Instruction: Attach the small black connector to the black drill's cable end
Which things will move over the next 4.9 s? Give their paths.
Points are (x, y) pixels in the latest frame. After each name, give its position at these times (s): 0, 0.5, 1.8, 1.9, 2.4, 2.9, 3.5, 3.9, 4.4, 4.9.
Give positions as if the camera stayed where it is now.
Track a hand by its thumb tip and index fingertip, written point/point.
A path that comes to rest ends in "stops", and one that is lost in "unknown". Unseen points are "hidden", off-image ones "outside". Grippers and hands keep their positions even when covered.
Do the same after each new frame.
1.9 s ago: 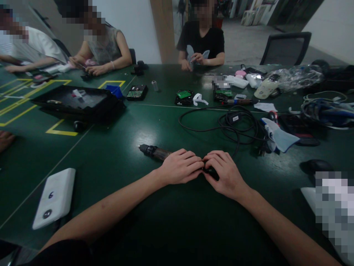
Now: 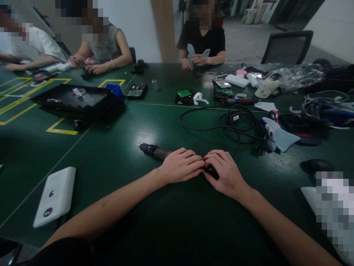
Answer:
black connector with power cable: (212, 171) (211, 168) (213, 170) (213, 170) (210, 170) (209, 173) (213, 170) (216, 168) (218, 160) (230, 152)
left hand: (201, 171)/(203, 163) (203, 173)/(204, 164) (201, 168)/(200, 162) (201, 168)/(200, 162) (201, 172)/(199, 165) (200, 171)/(199, 165) (198, 170)/(202, 164) (197, 167)/(202, 163) (191, 157)/(196, 154) (195, 167)/(199, 163)
right hand: (207, 170)/(205, 167) (203, 170)/(203, 160) (204, 168)/(211, 166) (203, 169)/(211, 166) (208, 161)/(207, 159) (204, 172)/(202, 169) (210, 168)/(206, 168) (217, 164)/(212, 166) (213, 157)/(212, 154) (226, 151)/(225, 146)

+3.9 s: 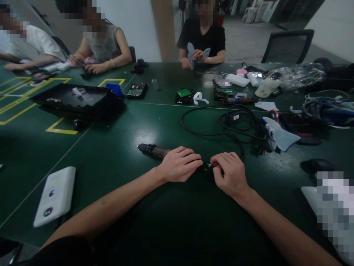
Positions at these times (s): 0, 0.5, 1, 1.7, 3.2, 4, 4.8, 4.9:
black connector with power cable: (216, 168) (218, 160) (230, 151) (213, 166) stops
left hand: (197, 167)/(202, 163) (191, 156)/(196, 154) (195, 167)/(199, 163) (197, 162)/(199, 156) (196, 162)/(203, 158) stops
right hand: (217, 163)/(213, 166) (213, 157)/(212, 153) (226, 151)/(225, 146) (207, 163)/(204, 160) stops

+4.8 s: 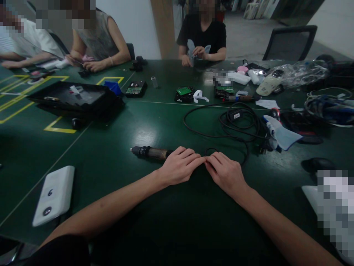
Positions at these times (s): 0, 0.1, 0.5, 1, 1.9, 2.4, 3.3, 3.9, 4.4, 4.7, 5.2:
black connector with power cable: (212, 166) (212, 165) (213, 164) (213, 164) (212, 164) (213, 164) (218, 157) (219, 157) (218, 157) (219, 158) (215, 170)
left hand: (197, 164)/(206, 158) (197, 163)/(205, 157) (197, 165)/(206, 157) (198, 165)/(206, 156) (198, 163)/(206, 154) (199, 164)/(208, 154) (198, 163)/(206, 156) (197, 163)/(207, 155) (197, 163)/(207, 155) (197, 164)/(207, 155) (203, 168)/(203, 159)
right hand: (207, 162)/(205, 161) (207, 162)/(205, 160) (207, 161)/(204, 157) (208, 162)/(204, 158) (207, 162)/(204, 159) (208, 162)/(205, 160) (225, 152)/(216, 143) (219, 162)/(212, 147) (221, 157)/(213, 146) (217, 161)/(208, 149) (214, 172)/(203, 158)

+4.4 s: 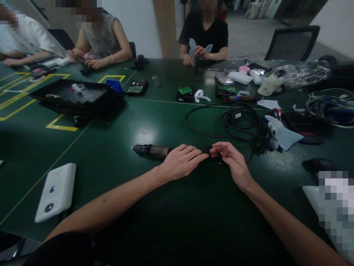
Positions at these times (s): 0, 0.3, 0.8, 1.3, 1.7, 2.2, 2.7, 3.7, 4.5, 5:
black connector with power cable: (220, 157) (220, 157) (216, 169) (215, 176) (218, 173) (224, 168) (227, 165) (217, 174) stops
left hand: (198, 162)/(208, 155) (198, 163)/(208, 155) (204, 167)/(204, 159) (199, 161)/(199, 160) (196, 160)/(199, 159) (197, 161)/(197, 161) (197, 162)/(198, 162) (203, 172)/(198, 162) (201, 168)/(200, 162) (201, 167)/(201, 160)
right hand: (222, 157)/(214, 146) (218, 160)/(209, 148) (215, 171)/(204, 157) (210, 177)/(204, 163) (211, 170)/(207, 161) (214, 165)/(212, 160) (219, 162)/(215, 159) (209, 175)/(206, 168) (208, 173)/(205, 171) (208, 173)/(206, 169)

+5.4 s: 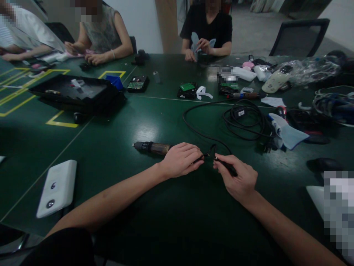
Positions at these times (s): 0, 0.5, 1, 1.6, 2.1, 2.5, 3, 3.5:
black connector with power cable: (228, 166) (231, 154) (228, 154) (230, 156) (214, 161) stops
left hand: (203, 163)/(202, 158) (201, 162)/(202, 158) (200, 162)/(202, 158) (201, 160)/(204, 155) (202, 160)/(206, 154) (200, 158)/(205, 149) (201, 159)/(205, 151) (200, 159)/(204, 153)
right hand: (217, 163)/(215, 156) (224, 150)/(219, 147) (225, 151)/(219, 149) (229, 155)/(221, 151) (210, 161)/(207, 157) stops

